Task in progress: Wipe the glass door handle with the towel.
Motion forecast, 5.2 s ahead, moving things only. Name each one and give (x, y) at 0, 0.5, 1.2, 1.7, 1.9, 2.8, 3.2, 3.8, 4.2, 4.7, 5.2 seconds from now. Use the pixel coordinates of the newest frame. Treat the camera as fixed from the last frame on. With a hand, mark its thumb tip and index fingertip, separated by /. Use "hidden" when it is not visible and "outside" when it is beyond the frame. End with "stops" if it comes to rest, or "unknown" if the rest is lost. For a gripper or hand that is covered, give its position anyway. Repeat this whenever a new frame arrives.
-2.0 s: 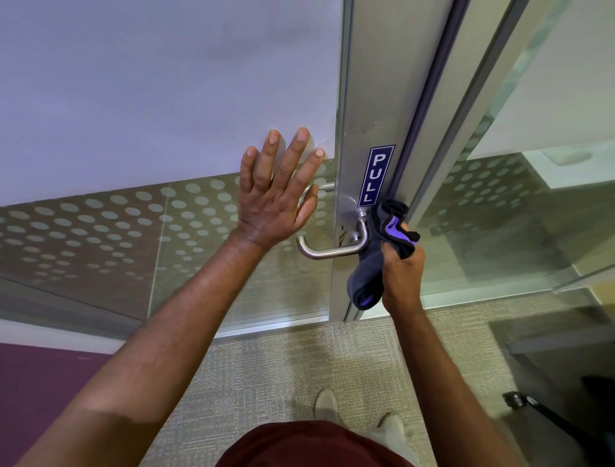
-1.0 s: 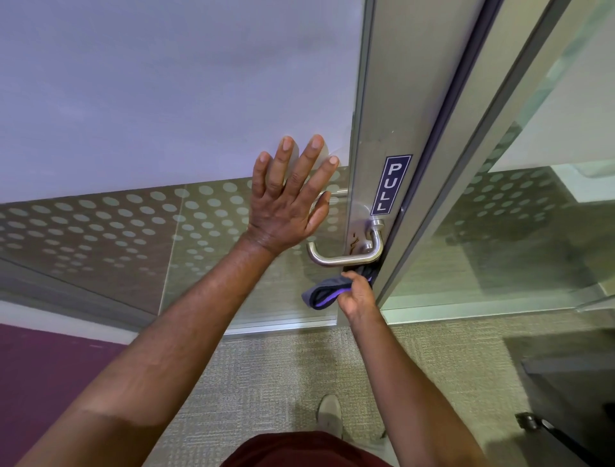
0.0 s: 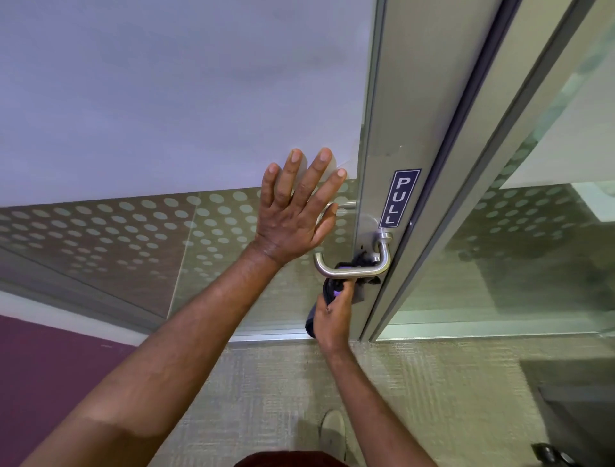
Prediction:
grey and purple towel: (333, 292) (363, 258) (351, 272) (350, 267) (348, 280) (348, 296) (334, 286) (356, 264) (348, 285) (354, 332) (350, 279)
right hand: (320, 293)/(343, 266) (328, 273)/(344, 246) (332, 295)/(349, 263) (329, 292)/(350, 255) (333, 303)/(343, 268) (345, 292)/(377, 284) (321, 305)/(347, 265) (337, 280)/(349, 245) (342, 316)/(348, 272) (364, 322)/(375, 310) (331, 270)/(361, 260)

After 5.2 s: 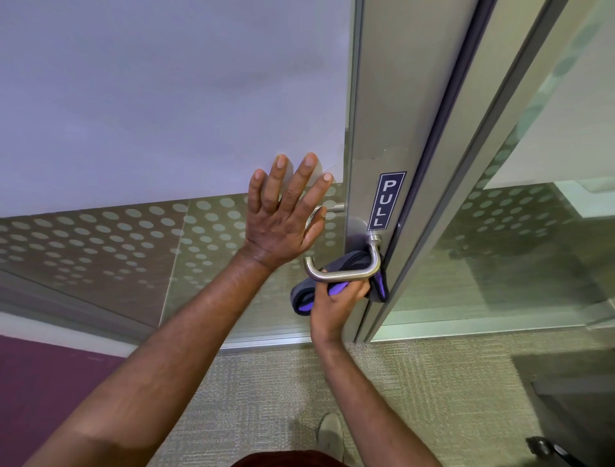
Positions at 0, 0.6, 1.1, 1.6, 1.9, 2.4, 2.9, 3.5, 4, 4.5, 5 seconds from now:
grey and purple towel: (341, 282) (357, 266) (354, 270) (349, 274) (349, 265) (356, 286) (352, 297) (369, 293) (389, 275) (373, 290) (339, 315)
right hand: (322, 274)/(351, 263) (316, 284)/(339, 260) (322, 281)/(337, 261) (318, 274)/(344, 254) (318, 272)/(343, 252) (332, 301)/(344, 283) (336, 311)/(350, 288) (358, 306)/(368, 282) (376, 290)/(388, 260) (357, 301)/(376, 273) (355, 314)/(356, 290)

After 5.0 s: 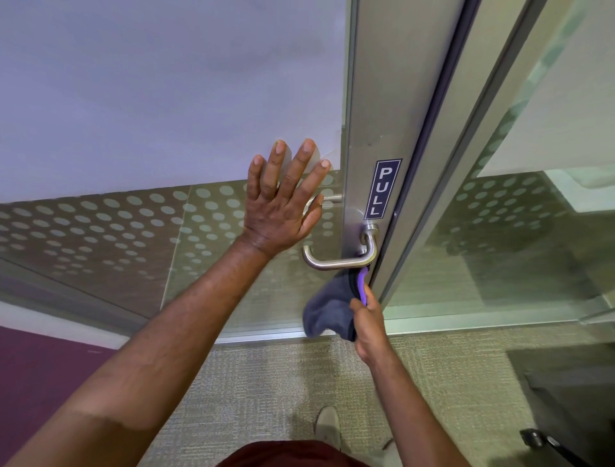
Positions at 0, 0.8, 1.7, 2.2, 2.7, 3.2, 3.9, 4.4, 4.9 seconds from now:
grey and purple towel: (336, 304) (378, 246) (380, 245) (378, 247) (355, 255) (373, 246) (347, 286) (346, 289) (339, 301)
right hand: (352, 303)/(353, 280) (349, 261)/(350, 238) (351, 254)/(342, 240) (354, 255)/(345, 235) (311, 276)/(302, 243) (360, 281)/(344, 238) (359, 301)/(358, 267) (354, 294)/(349, 284) (345, 305)/(336, 281)

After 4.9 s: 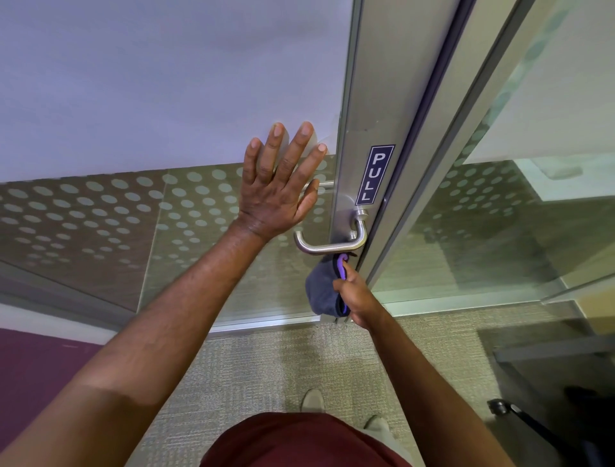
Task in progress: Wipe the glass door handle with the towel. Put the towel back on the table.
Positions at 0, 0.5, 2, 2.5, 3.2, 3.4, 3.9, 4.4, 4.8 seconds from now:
grey and purple towel: (329, 285) (375, 295) (369, 299) (390, 298) (412, 301) (438, 292) outside outside outside
left hand: (309, 171)/(308, 134) (307, 170)/(306, 134) (313, 187)/(314, 161) (308, 249)/(345, 267) (372, 277)/(379, 260) (424, 279)/(428, 261) outside/(608, 288) outside outside
right hand: (334, 289)/(326, 267) (376, 303)/(373, 265) (408, 326)/(375, 286) (441, 344)/(429, 299) (456, 330)/(482, 265) (463, 328)/(502, 259) (600, 361)/outside outside outside

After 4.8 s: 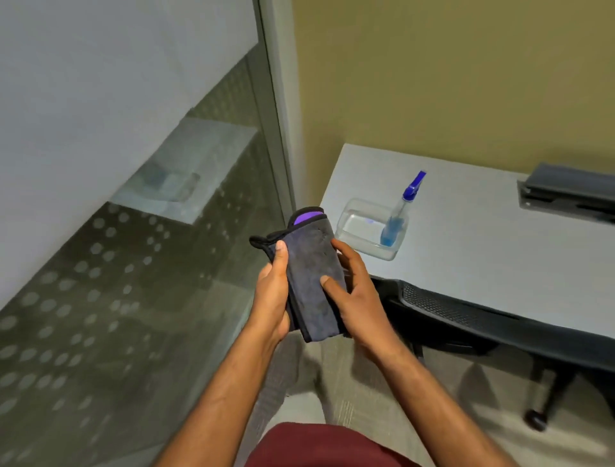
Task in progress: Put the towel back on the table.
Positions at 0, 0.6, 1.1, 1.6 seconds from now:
grey and purple towel: (309, 272) (353, 197) (361, 203) (364, 208)
left hand: (282, 240)/(303, 249) (345, 209)/(346, 197) (348, 206)/(350, 198) (354, 224)/(349, 224)
right hand: (323, 275)/(331, 240) (361, 197)/(369, 188) (360, 216)/(366, 206) (363, 227)/(363, 220)

